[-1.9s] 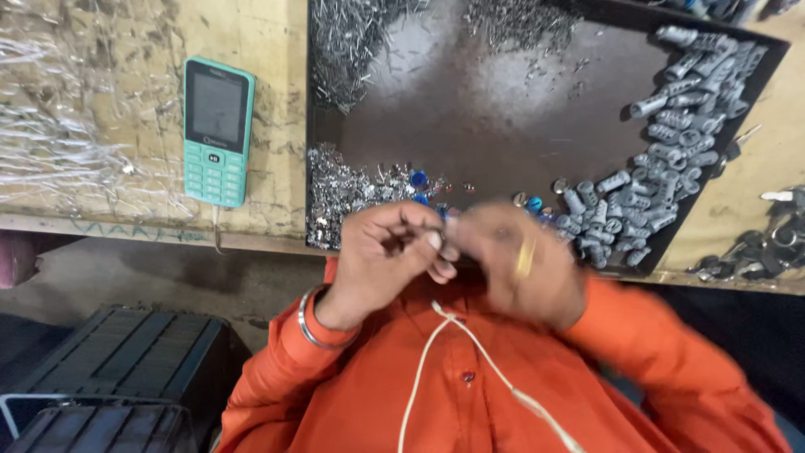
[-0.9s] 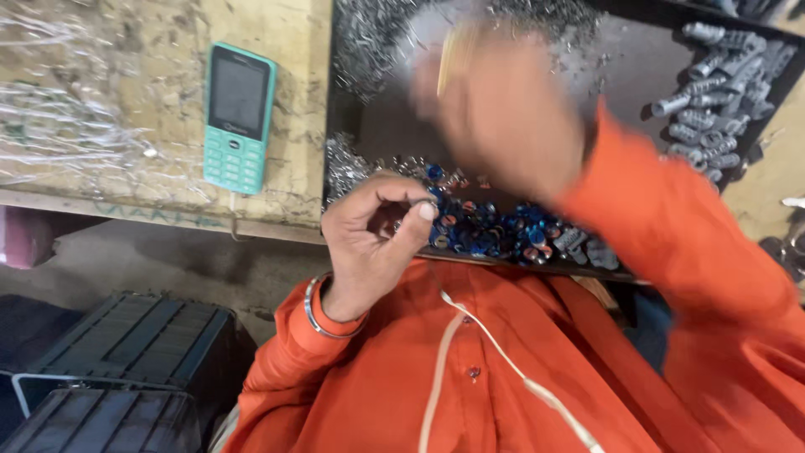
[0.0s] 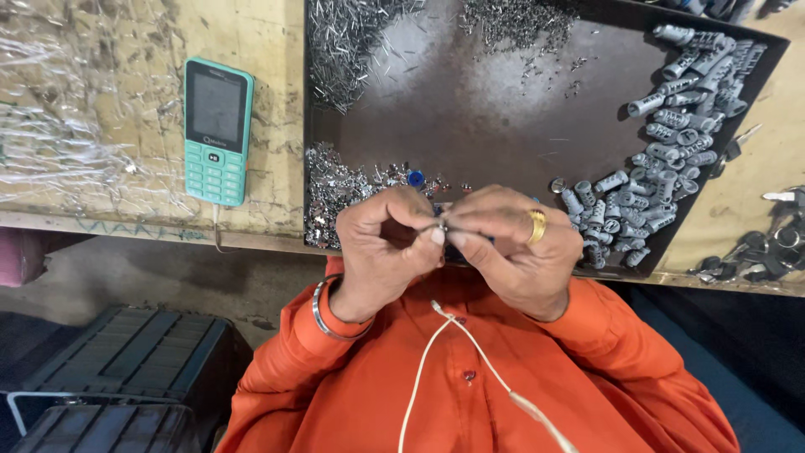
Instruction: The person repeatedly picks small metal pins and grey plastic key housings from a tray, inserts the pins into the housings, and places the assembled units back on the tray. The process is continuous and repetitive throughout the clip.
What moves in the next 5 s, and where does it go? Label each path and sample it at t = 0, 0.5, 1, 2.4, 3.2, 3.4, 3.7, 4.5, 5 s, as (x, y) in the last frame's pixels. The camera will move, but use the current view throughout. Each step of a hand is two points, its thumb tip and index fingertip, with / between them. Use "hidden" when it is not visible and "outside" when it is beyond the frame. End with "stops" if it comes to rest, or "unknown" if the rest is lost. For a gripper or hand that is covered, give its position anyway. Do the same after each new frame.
grey lock cylinder housing: hidden hidden (483, 232) (405, 213) (471, 219) (477, 217) (493, 225) hidden hidden
blue lock cap: hidden hidden hidden (458, 200) (481, 219) (505, 220) (499, 224) (481, 250) (518, 264)
left hand: (442, 227)/(430, 229) (454, 252)/(444, 252) (464, 242)/(451, 239) (409, 221)/(412, 201) (462, 222)/(470, 203) (467, 221)/(474, 204) (478, 230)/(486, 210) (467, 254)/(472, 234) (498, 272)/(503, 247)
right hand: (467, 232)/(467, 222) (636, 94)/(647, 82) (499, 231)/(489, 218) (451, 205)/(440, 182) (504, 223)/(505, 210) (517, 222)/(519, 210) (506, 234)/(514, 227) outside (803, 115)/outside

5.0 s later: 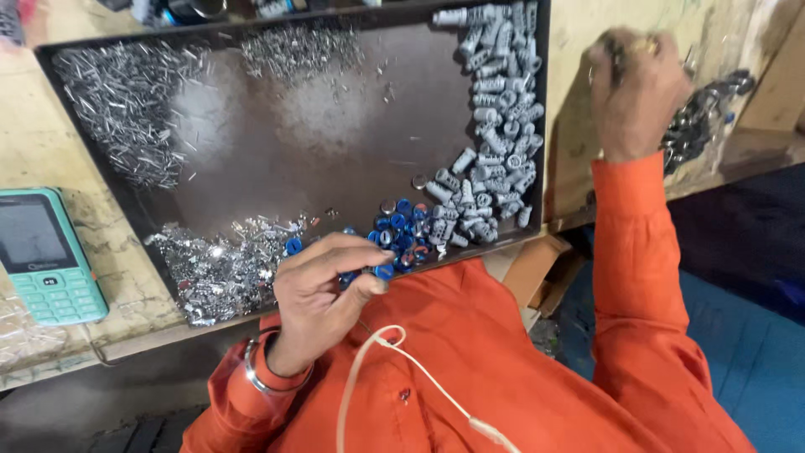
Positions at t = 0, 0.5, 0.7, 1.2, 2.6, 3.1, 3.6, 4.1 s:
blue lock cap: (382, 271) (339, 247) hidden hidden (299, 27) stops
black-headed keys on a ring: (613, 53) (366, 238) (385, 250) hidden (293, 52) stops
left hand: (386, 280)/(382, 254) (354, 246)/(340, 227) (366, 261)/(353, 253) (290, 281)/(271, 286) (303, 263)/(289, 258) (338, 241)/(342, 230) (346, 246)/(357, 243) (352, 239)/(363, 230)
right hand: (605, 41)/(623, 13) (399, 237)/(384, 224) (393, 253)/(389, 232) (221, 211)/(194, 197) (397, 105)/(398, 103) (360, 228)/(362, 218) (374, 242)/(375, 235) (384, 225)/(372, 223)

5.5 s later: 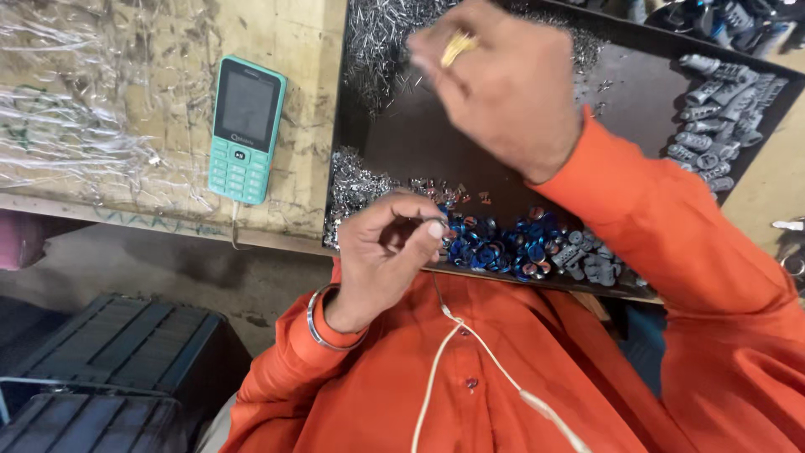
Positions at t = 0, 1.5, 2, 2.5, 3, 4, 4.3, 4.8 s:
grey lock cylinder housing: hidden hidden (513, 206) (501, 255) (491, 264) (454, 240) (462, 229) (479, 248)
blue lock cap: hidden hidden hidden hidden hidden (502, 218) (499, 230) (493, 253)
left hand: (437, 226)/(437, 218) (468, 271)/(463, 271) (487, 249)/(483, 245) (501, 265)/(491, 259) (490, 272)/(482, 269) (470, 245)/(476, 226) (484, 232)/(491, 214) (500, 254)/(509, 236)
right hand: (429, 57)/(446, 57) (532, 243)/(537, 205) (525, 225)/(537, 212) (545, 263)/(528, 246) (530, 273)/(513, 257) (535, 226)/(524, 211) (551, 221)/(550, 202) (534, 259)/(541, 246)

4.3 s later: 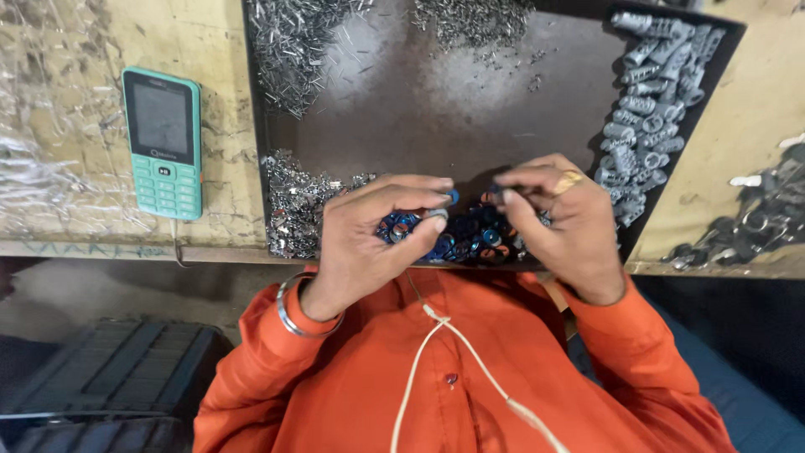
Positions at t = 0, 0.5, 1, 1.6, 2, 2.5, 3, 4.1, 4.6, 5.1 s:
grey lock cylinder housing: (435, 216) (456, 235) hidden hidden hidden hidden hidden (668, 193) stops
blue lock cap: (473, 213) (471, 238) (470, 304) (494, 319) (484, 331) (470, 278) (471, 242) (663, 206) stops
black-headed keys on a ring: hidden hidden hidden hidden hidden (708, 220) (495, 248) (657, 217) stops
left hand: (435, 220)/(438, 201) (452, 240)/(459, 221) (477, 299)/(481, 280) (495, 325)/(489, 302) (491, 337)/(484, 307) (491, 290)/(501, 263) (490, 253)/(490, 226) (338, 225)/(329, 219) (401, 228)/(405, 209) (445, 248)/(448, 249)
right hand: (507, 200)/(504, 181) (489, 242)/(493, 228) (497, 313)/(499, 287) (499, 354)/(510, 302) (504, 372)/(504, 321) (728, 207)/(732, 204) (504, 251)/(503, 237) (766, 181)/(771, 170) (484, 243)/(488, 236) (469, 248)/(469, 246)

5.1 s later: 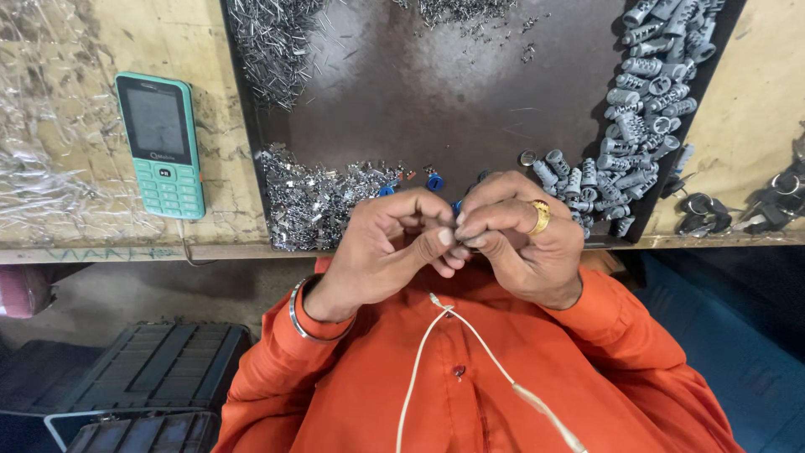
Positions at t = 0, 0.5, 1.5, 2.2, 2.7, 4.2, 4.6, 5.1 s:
grey lock cylinder housing: hidden hidden hidden hidden hidden (471, 220) (471, 235) (441, 182)
left hand: (446, 232)/(451, 233) (447, 237)/(450, 229) (391, 206)/(391, 202) (395, 202)/(398, 199) (413, 214)/(411, 213) (448, 241)/(438, 234) (451, 245)/(439, 240) (444, 194)/(435, 184)
right hand: (471, 231)/(472, 229) (476, 214)/(465, 215) (383, 70)/(389, 60) (425, 198)/(429, 186) (435, 218)/(445, 206) (480, 226)/(478, 202) (477, 238)/(471, 224) (463, 188)/(457, 182)

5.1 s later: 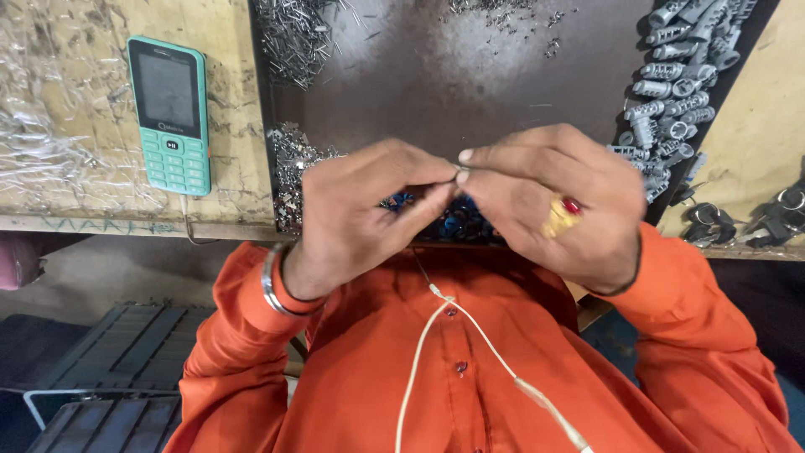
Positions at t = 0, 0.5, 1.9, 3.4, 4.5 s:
grey lock cylinder housing: (458, 174) (457, 218) (443, 203) (484, 133) hidden
blue lock cap: hidden hidden (483, 201) (485, 153) hidden
left hand: (459, 186)/(452, 175) (456, 225)/(447, 212) (438, 206)/(444, 186) (475, 223)/(470, 197) (373, 191)/(361, 172)
right hand: (479, 181)/(476, 173) (479, 223)/(484, 204) (498, 208)/(503, 184) (487, 175)/(519, 153) outside

